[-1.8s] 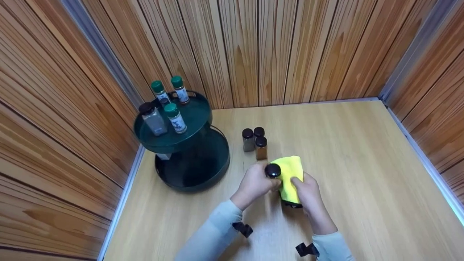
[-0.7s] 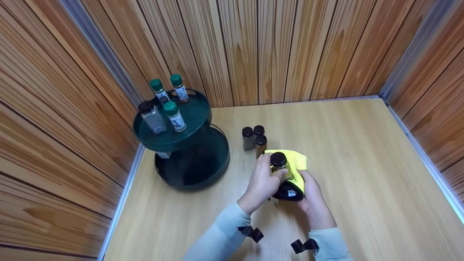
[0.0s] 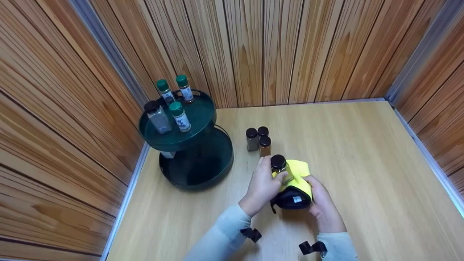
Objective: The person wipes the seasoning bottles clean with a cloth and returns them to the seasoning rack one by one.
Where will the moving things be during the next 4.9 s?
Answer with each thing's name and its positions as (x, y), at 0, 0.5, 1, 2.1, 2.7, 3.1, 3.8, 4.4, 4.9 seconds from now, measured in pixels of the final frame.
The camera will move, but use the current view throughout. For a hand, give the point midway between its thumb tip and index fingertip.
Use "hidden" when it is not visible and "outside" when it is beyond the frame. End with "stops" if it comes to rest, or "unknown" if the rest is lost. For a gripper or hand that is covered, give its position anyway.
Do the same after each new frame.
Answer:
yellow cloth with black edge: (296, 183) (300, 172) (297, 180) (292, 182) (294, 183) (296, 183) (301, 183) stops
black-capped jar of yellow-green seasoning: (281, 168) (287, 172) (286, 168) (278, 169) (268, 169) (252, 169) (207, 166) (183, 168) (182, 164)
left hand: (285, 166) (293, 170) (291, 168) (285, 168) (273, 166) (257, 168) (210, 163) (187, 166) (184, 162)
right hand: (301, 177) (305, 170) (303, 175) (301, 177) (307, 179) (311, 183) (315, 182) (318, 180) (319, 180)

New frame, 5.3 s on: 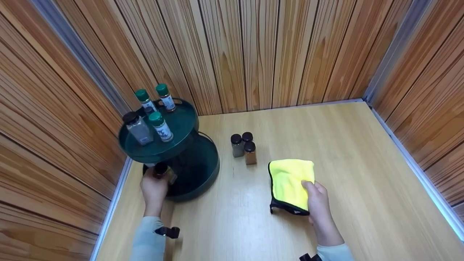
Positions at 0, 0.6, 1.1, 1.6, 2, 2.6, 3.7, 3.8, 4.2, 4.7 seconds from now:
left hand: (168, 171) (170, 170) (169, 171) (169, 169) (185, 166) (213, 160) (239, 154) (240, 153) (247, 151) (248, 149)

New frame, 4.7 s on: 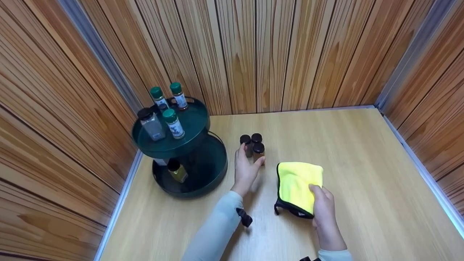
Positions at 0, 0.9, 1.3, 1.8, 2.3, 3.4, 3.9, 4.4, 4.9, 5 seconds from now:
yellow cloth with black edge: (299, 188) (299, 188) (300, 189) (300, 188) (302, 187) (301, 179) (288, 180) (281, 180) (268, 181) (269, 182)
black-capped jar of orange-brown seasoning: (259, 154) (258, 152) (258, 153) (258, 155) (257, 162) (268, 188) (271, 189) (272, 192) hidden hidden
left hand: (257, 151) (263, 150) (262, 151) (264, 154) (263, 160) (275, 188) (279, 190) stops
right hand: (312, 187) (313, 187) (313, 187) (312, 186) (314, 186) (312, 177) (296, 177) (286, 181) (276, 184) (276, 185)

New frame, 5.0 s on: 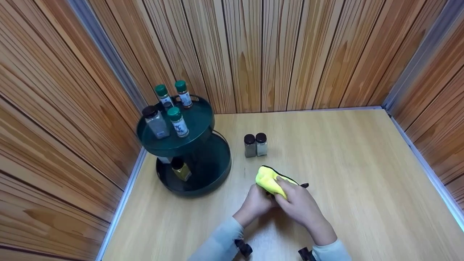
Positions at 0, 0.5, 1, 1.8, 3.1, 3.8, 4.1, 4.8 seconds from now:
yellow cloth with black edge: (273, 182) (273, 184) (274, 187) (276, 189) (277, 185) (291, 181) (293, 181) (297, 187)
right hand: (280, 186) (278, 193) (282, 194) (281, 199) (284, 191) (299, 181) (301, 180) (306, 185)

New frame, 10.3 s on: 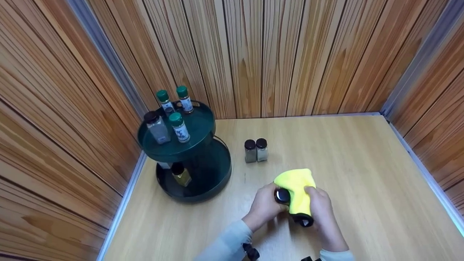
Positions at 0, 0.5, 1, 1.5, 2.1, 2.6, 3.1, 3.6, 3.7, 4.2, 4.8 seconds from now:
left hand: (290, 200) (288, 200) (286, 200) (286, 200) (288, 196) (285, 199) (285, 199) (284, 200) (285, 200) (284, 201) (280, 201)
right hand: (308, 191) (308, 193) (303, 194) (301, 188) (308, 184) (305, 188) (305, 188) (300, 191) (300, 191) (301, 188) (298, 192)

